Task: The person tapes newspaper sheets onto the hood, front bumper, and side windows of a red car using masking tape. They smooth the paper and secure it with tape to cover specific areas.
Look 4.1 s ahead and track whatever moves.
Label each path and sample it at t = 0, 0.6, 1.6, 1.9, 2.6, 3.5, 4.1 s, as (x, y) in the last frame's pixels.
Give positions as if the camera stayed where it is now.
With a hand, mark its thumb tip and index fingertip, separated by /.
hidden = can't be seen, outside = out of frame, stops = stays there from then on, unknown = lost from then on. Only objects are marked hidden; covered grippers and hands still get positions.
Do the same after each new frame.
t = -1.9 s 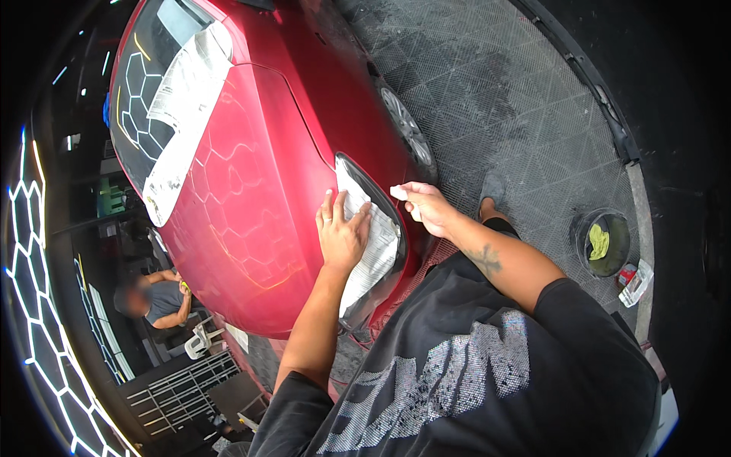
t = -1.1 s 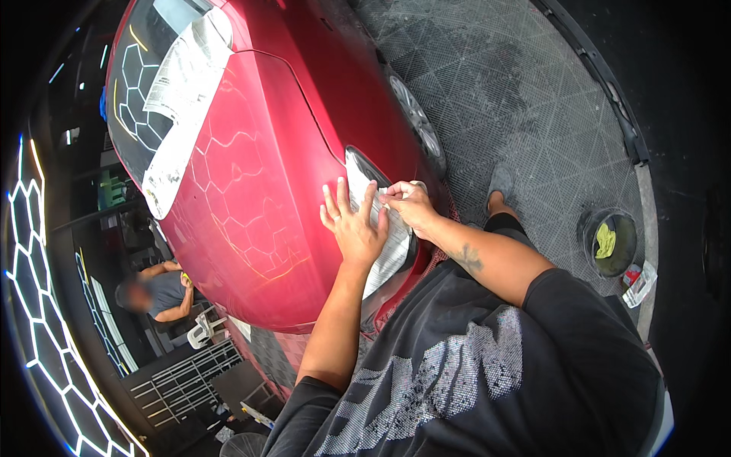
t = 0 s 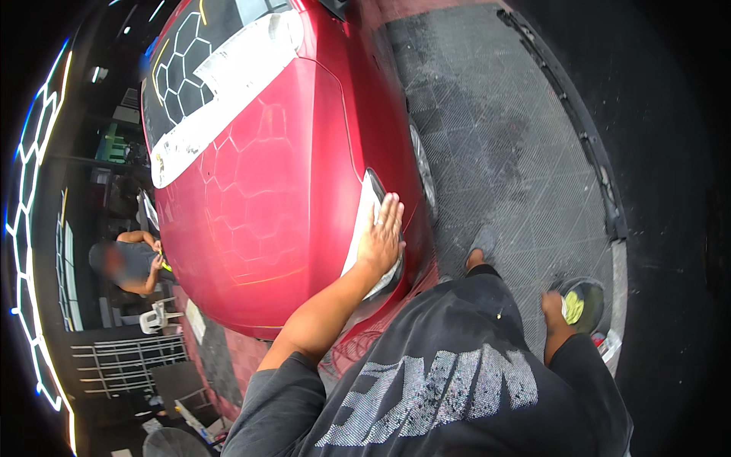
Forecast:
left hand: (403, 243)/(394, 206) (340, 388)/(358, 364) unknown
right hand: (542, 292)/(548, 296) (534, 284)/(537, 286) (551, 345)/(555, 336) (534, 333)/(538, 326) (499, 373)/(501, 372) (469, 406)/(473, 394) (504, 394)/(507, 390)

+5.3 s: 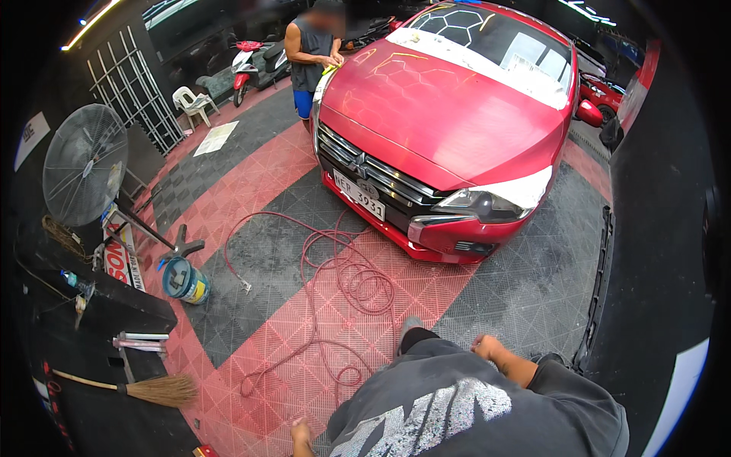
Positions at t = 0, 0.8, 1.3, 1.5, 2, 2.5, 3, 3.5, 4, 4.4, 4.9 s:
masking tape roll: hidden hidden hidden hidden hidden (280, 145) (260, 122) (233, 114) (220, 105) (208, 110) (216, 106)
left hand: (305, 417)/(306, 419) (270, 320)/(268, 320) (271, 354)/(270, 357) (261, 319)/(261, 322) (218, 257)/(218, 258) (221, 197)/(223, 201) (207, 166)/(212, 168) (204, 118)/(207, 119) (199, 110)/(202, 112) (195, 108)/(196, 110) (180, 132)/(179, 136)
right hand: (470, 350)/(475, 348) (450, 269)/(449, 273) (418, 276)/(422, 280) (419, 277)/(425, 281) (345, 233)/(348, 235) (270, 159)/(272, 159) (252, 128)/(253, 132) (226, 118)/(229, 121) (213, 110)/(215, 110) (203, 114)/(204, 114) (209, 109)/(211, 110)

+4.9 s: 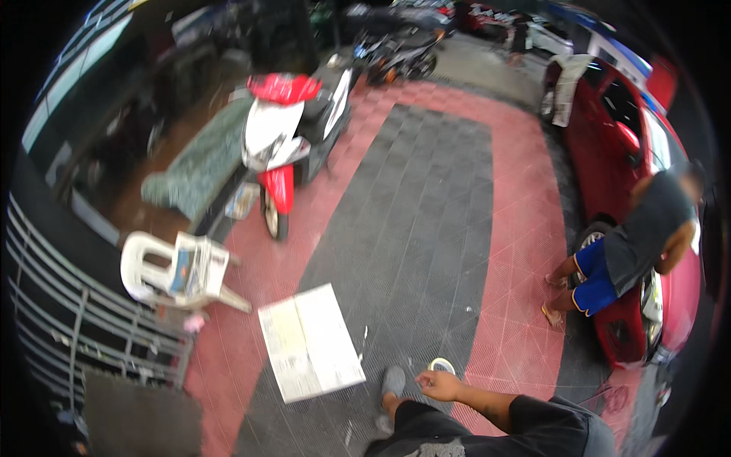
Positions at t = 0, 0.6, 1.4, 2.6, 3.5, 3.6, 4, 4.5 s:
masking tape roll: (441, 369) (437, 409) (429, 400) outside outside outside outside outside
newspaper sheet: (311, 343) (311, 343) (315, 353) (412, 424) outside outside outside (598, 439)
left hand: (304, 443)/(303, 445) (316, 399)/(323, 408) (322, 375)/(322, 373) (384, 383)/(379, 392) (535, 434)/(521, 441) (538, 432)/(525, 440) (571, 409)/(564, 412) (622, 390)/(617, 388)
right hand: (423, 386)/(418, 379) (420, 430)/(418, 422) (414, 421)/(411, 415) outside outside outside outside outside

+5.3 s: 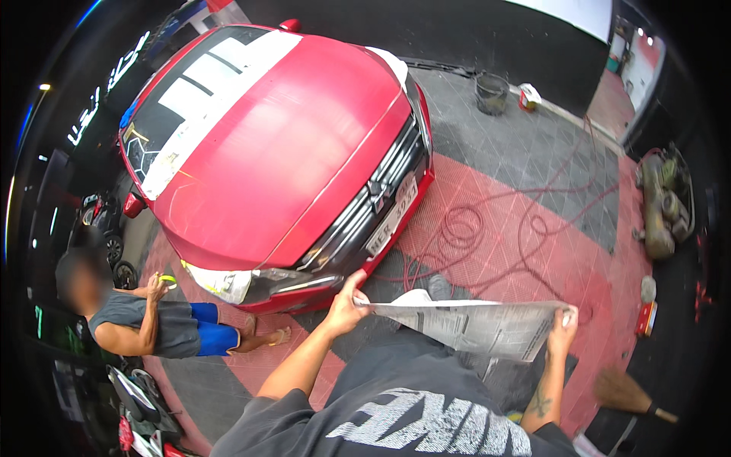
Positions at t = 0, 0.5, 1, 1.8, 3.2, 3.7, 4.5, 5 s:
masking tape roll: (567, 318) (585, 176) (573, 95) (484, 36) (373, 13) (325, 18) (249, 34) (219, 41)
newspaper sheet: (468, 323) (515, 188) (512, 102) (456, 60) (351, 33) (319, 26) (267, 33) (245, 39)
left hand: (370, 309)/(366, 282) (451, 169)/(455, 165) (461, 113)/(461, 110) (427, 82)/(426, 81) (336, 47)/(334, 48) (309, 31)/(307, 32) (274, 34)/(271, 35) (250, 35)/(248, 35)
right hand: (558, 309)/(559, 307) (589, 236)/(591, 236) (563, 102)/(564, 101) (483, 44)/(481, 43) (371, 19)/(371, 18) (323, 20)/(323, 20) (253, 36)/(253, 36) (224, 44)/(222, 44)

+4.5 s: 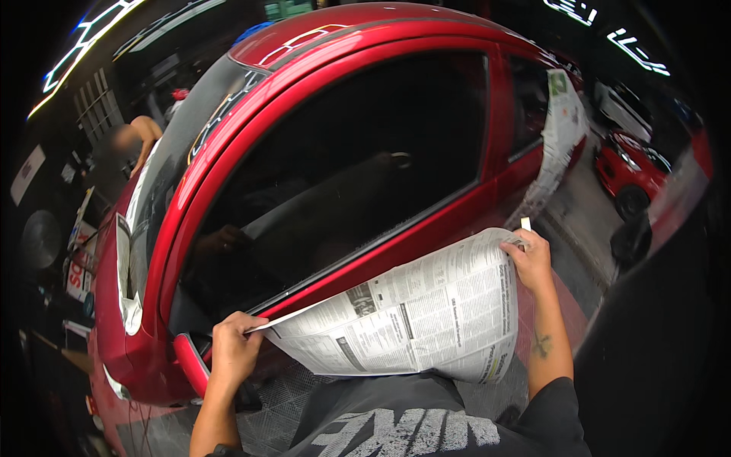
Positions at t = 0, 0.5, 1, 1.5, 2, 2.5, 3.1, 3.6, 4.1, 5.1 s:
masking tape roll: (525, 226) (477, 102) (499, 102) (497, 103) (502, 119) (500, 127) (436, 160) (503, 132) (507, 130) (520, 279)
newspaper sheet: (405, 314) (389, 209) (402, 219) (397, 219) (399, 218) (396, 216) (405, 215) (403, 207) (382, 227) (449, 311)
left hand: (255, 332)/(262, 320) (226, 234)/(222, 227) (233, 253)/(233, 243) (241, 251)/(241, 238) (241, 270)/(242, 239) (391, 188)/(371, 149) (387, 188)/(373, 151) (383, 193)/(362, 155) (279, 249)/(230, 232) (493, 350)/(505, 327)
right hand: (505, 246)/(509, 243) (460, 124)/(460, 118) (485, 122)/(480, 114) (479, 121)/(476, 115) (480, 135)/(470, 114) (476, 141)/(467, 113) (382, 194)/(386, 145) (454, 137)/(471, 107) (463, 136)/(472, 117) (524, 343)/(511, 308)

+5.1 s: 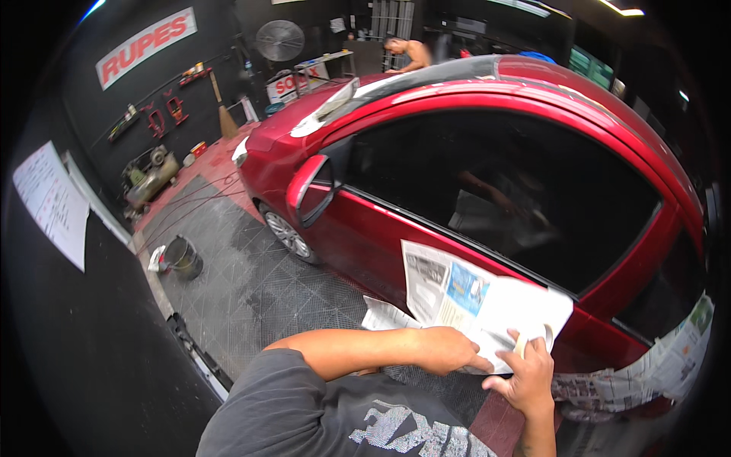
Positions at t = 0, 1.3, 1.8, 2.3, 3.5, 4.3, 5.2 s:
masking tape roll: (533, 339) (616, 217) (564, 218) (625, 209) (539, 148) stops
newspaper sheet: (474, 306) (482, 226) (504, 222) (491, 225) (511, 206) stops
left hand: (459, 367)/(484, 368) (517, 210)/(524, 175) (512, 206)/(518, 172) (521, 212)/(527, 173) (527, 170)/(526, 147) (531, 170)/(528, 148) (530, 153)/(533, 144)
right hand: (479, 386)/(504, 356) (588, 211)/(593, 216) (527, 208)/(544, 181) (604, 219)/(612, 206) (518, 167)/(528, 153) (523, 161)/(529, 144) (526, 160)/(532, 145)

